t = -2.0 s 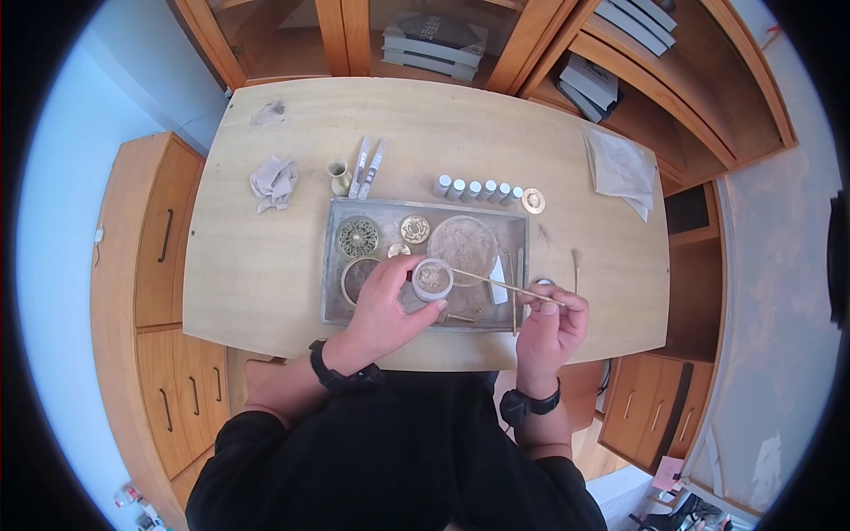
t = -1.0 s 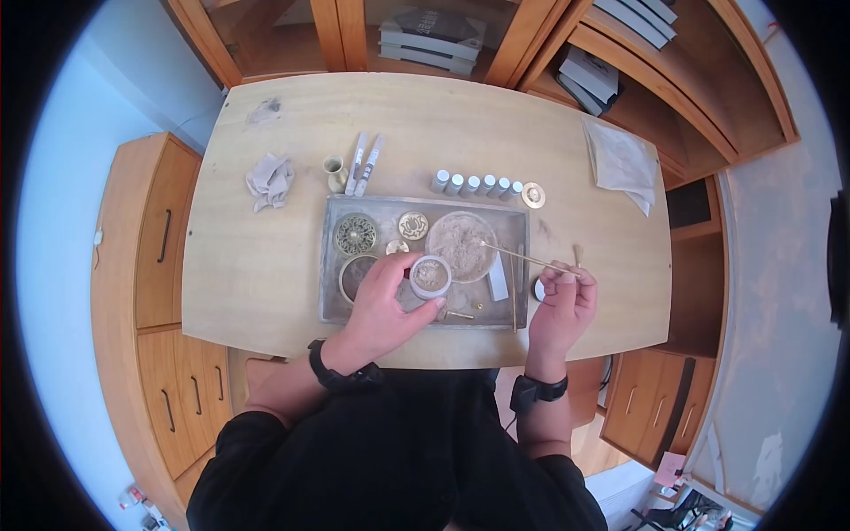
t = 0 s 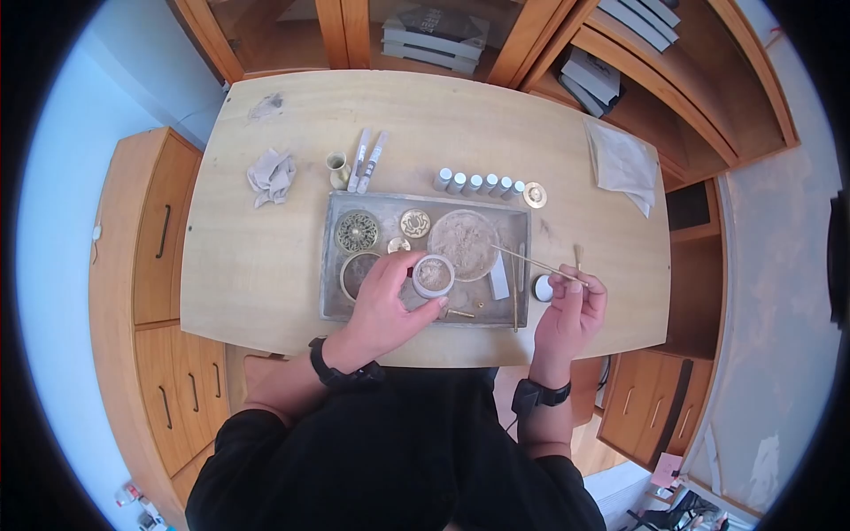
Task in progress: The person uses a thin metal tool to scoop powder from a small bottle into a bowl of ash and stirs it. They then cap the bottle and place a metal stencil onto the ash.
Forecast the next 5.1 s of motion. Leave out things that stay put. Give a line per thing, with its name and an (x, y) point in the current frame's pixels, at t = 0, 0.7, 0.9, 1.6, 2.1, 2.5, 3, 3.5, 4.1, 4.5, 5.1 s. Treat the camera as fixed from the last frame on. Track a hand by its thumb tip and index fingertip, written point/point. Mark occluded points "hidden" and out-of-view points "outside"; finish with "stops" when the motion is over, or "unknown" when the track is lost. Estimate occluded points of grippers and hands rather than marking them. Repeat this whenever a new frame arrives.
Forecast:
thin brass scoop spoon: (534, 262) (524, 267) (527, 268) (528, 273) (522, 268) (523, 265) (511, 275) (502, 279) (501, 279) (523, 266) (511, 273)
right hand: (576, 284)/(580, 275) (567, 279)/(568, 272) (575, 282)/(576, 274) (570, 290)/(575, 279) (561, 279)/(562, 270) (568, 278)/(569, 271) (563, 288)/(566, 278) (556, 291)/(559, 280) (551, 293)/(555, 283) (570, 285)/(573, 273) (551, 279)/(551, 272)

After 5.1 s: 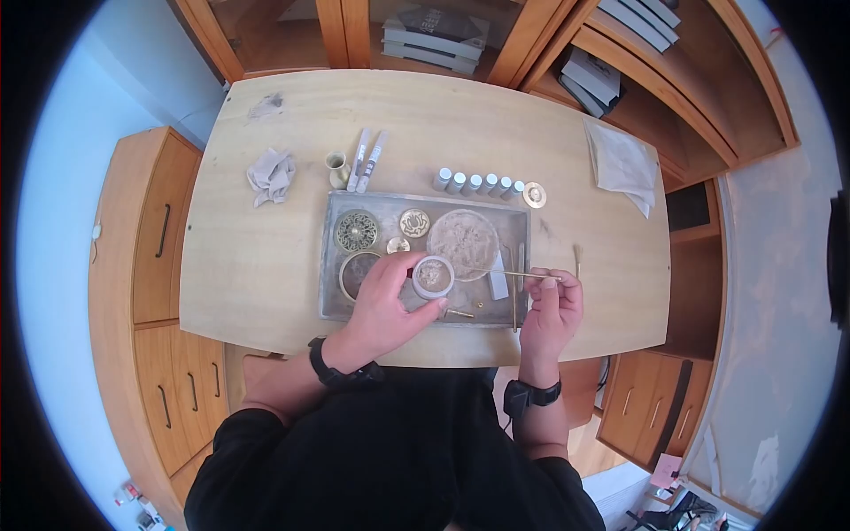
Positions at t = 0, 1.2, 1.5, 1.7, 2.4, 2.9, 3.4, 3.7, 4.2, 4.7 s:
right hand: (550, 279)/(551, 272) (566, 283)/(569, 273) (557, 284)/(559, 276) (551, 283)/(553, 275) (563, 288)/(567, 278) (567, 291)/(572, 280) (565, 288)/(568, 278) (554, 287)/(555, 278) (557, 281)/(557, 275) (543, 296)/(551, 287)

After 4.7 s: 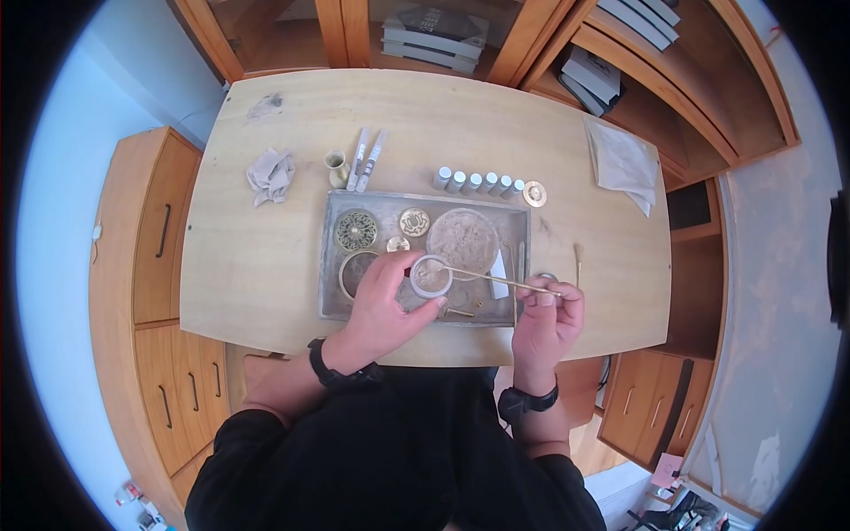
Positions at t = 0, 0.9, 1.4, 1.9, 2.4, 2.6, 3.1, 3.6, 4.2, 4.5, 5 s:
thin brass scoop spoon: (497, 279) (504, 276) (514, 274) (497, 284) (530, 274) (520, 275) (517, 286) (518, 274) (502, 285) (512, 284) (533, 279)
right hand: (543, 295)/(551, 287) (547, 284)/(548, 277) (566, 285)/(569, 277) (546, 298)/(555, 289) (560, 294)/(564, 286) (538, 292)/(539, 290) (543, 303)/(547, 298) (561, 282)/(565, 274) (552, 299)/(562, 289) (564, 303)/(571, 291) (561, 294)/(568, 284)

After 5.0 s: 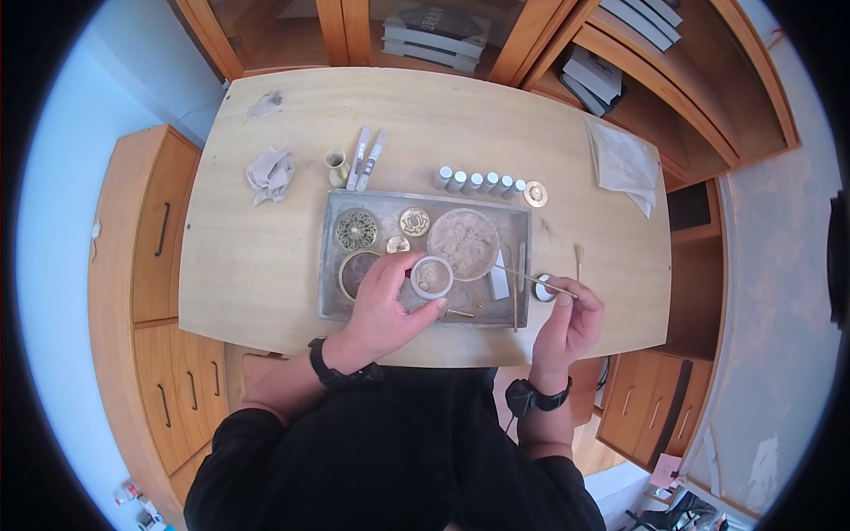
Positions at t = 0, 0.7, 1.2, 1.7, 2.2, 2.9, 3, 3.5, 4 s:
thin brass scoop spoon: (534, 280) (518, 272) (510, 283) (520, 276) (518, 277) (508, 268) (515, 267) (508, 281) (511, 280)
right hand: (562, 295)/(569, 285) (565, 282)/(566, 273) (562, 296)/(569, 288) (566, 297)/(572, 285) (559, 284)/(559, 275) (552, 276)/(553, 269) (557, 276)/(559, 269) (560, 294)/(566, 285) (563, 300)/(568, 289)

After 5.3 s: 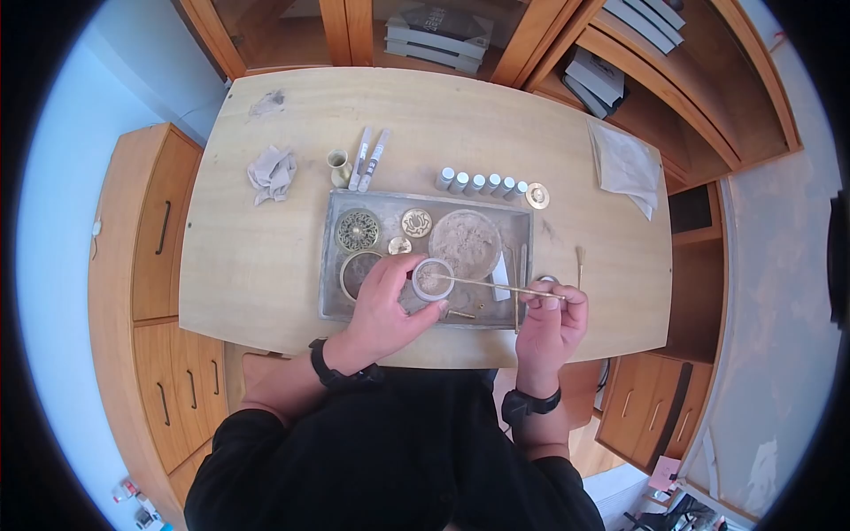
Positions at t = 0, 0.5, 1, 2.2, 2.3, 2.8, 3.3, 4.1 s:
thin brass scoop spoon: (498, 285) (514, 269) (497, 270) (517, 275) (516, 267) (493, 288) (517, 289) (497, 269)
right hand: (551, 299)/(557, 289) (552, 280)/(554, 270) (543, 276)/(542, 269) (564, 294)/(570, 285) (557, 286)/(563, 278) (513, 302)/(514, 297) (548, 300)/(553, 296) (538, 281)/(540, 274)

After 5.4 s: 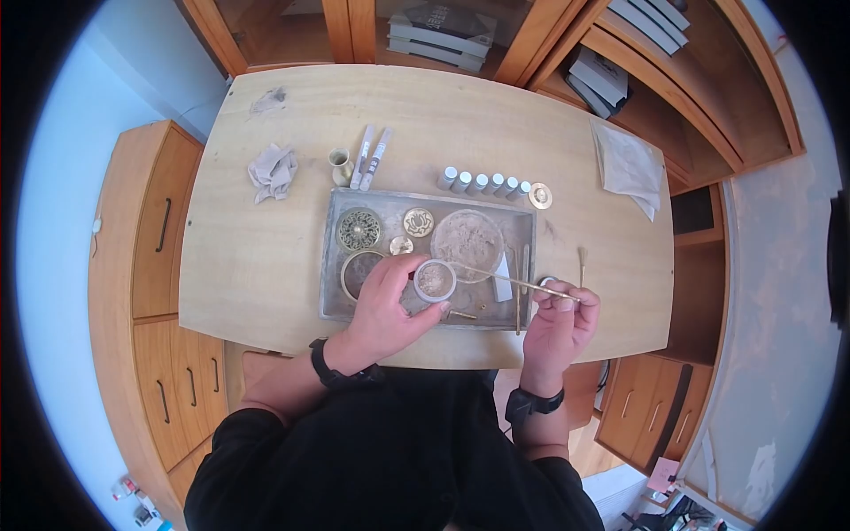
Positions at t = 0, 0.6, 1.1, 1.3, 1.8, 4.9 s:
thin brass scoop spoon: (513, 280) (507, 278) (509, 267) (521, 267) (505, 288) (496, 269)
right hand: (565, 301)/(573, 291) (544, 286)/(546, 279) (541, 277)/(542, 272) (553, 279)/(554, 274) (550, 300)/(557, 295) (539, 277)/(540, 274)

